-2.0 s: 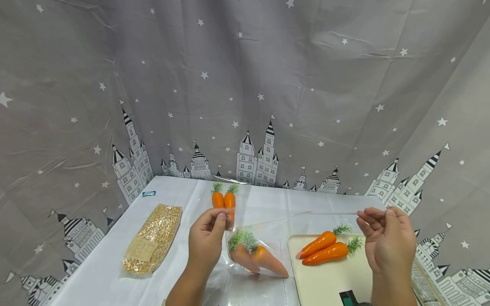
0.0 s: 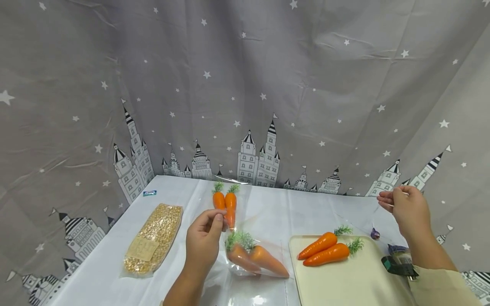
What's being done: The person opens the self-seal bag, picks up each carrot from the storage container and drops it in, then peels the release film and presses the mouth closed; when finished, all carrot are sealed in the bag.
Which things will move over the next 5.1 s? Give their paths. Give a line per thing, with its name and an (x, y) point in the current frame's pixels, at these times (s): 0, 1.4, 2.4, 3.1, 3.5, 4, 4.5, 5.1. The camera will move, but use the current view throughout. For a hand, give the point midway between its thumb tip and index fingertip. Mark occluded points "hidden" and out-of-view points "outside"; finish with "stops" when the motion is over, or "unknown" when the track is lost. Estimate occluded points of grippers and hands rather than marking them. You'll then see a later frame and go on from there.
right hand: (381, 188) (386, 192) (328, 199) (286, 229) (288, 225) (291, 222) stops

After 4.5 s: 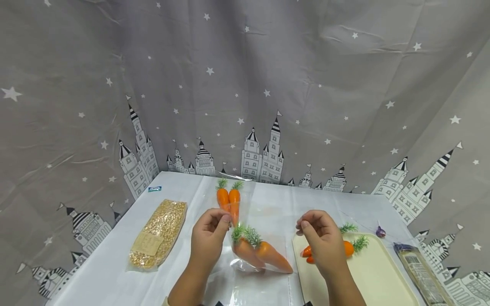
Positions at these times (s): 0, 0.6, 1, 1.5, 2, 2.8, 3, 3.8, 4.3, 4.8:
right hand: (293, 219) (293, 218) (296, 218) (297, 217) (299, 216) (302, 223) (303, 224) (306, 223) (305, 219) (304, 217)

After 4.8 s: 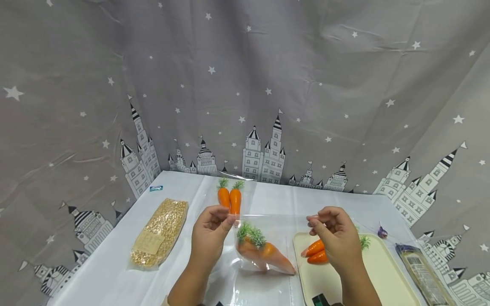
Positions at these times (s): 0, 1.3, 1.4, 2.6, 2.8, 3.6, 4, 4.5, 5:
left hand: (223, 213) (231, 219) (232, 220) (231, 223) (230, 222) (228, 222) (226, 219) (244, 242) (243, 247)
right hand: (306, 217) (284, 217) (261, 219) (250, 230) (258, 231) (289, 235) (294, 231) (295, 231) (283, 240)

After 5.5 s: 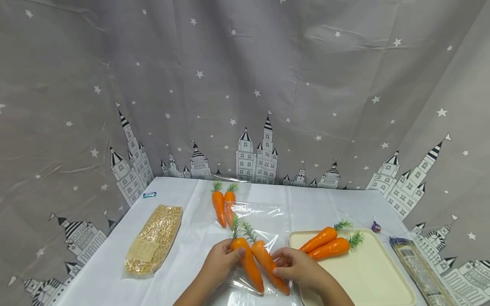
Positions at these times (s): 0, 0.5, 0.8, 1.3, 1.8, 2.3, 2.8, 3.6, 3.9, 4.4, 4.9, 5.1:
clear self-seal bag with two carrots: (257, 251) (256, 244) (257, 237) (258, 221) (257, 203) (258, 200) (261, 202) stops
left hand: (237, 245) (236, 241) (237, 237) (241, 228) (240, 202) (242, 198) (245, 200) (240, 200) (244, 211) (251, 262) (250, 269) (249, 270)
right hand: (262, 265) (256, 254) (258, 246) (259, 230) (259, 210) (258, 205) (259, 206) (266, 206) (268, 205) (269, 204) (278, 219) (284, 238)

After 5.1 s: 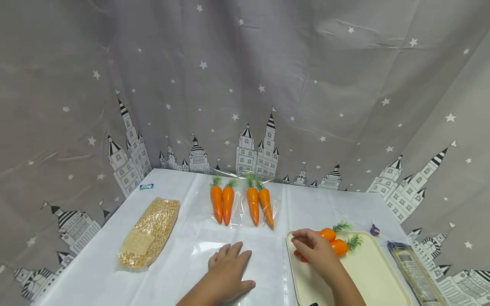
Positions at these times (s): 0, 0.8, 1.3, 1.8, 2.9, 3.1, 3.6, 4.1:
left hand: (245, 268) (240, 266) (252, 267) (252, 270) (252, 268) (251, 267) (249, 262) (247, 259)
right hand: (282, 237) (268, 269) (266, 271) stops

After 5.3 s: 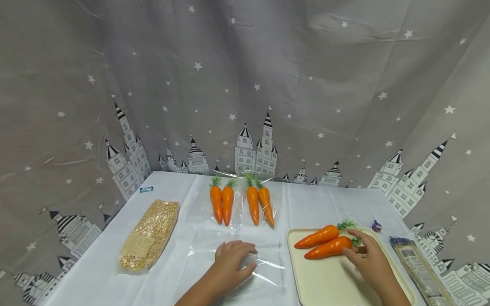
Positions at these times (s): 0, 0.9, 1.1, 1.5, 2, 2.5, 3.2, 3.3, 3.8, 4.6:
orange toy carrot with green top: (332, 248) (333, 248) (333, 249) (331, 252) (329, 254) (330, 253) (325, 252) (324, 252) (319, 253) (303, 256)
right hand: (334, 239) (336, 244) (335, 245) (331, 248) (330, 252) (330, 252) (327, 252) (325, 252) (321, 252) (305, 253)

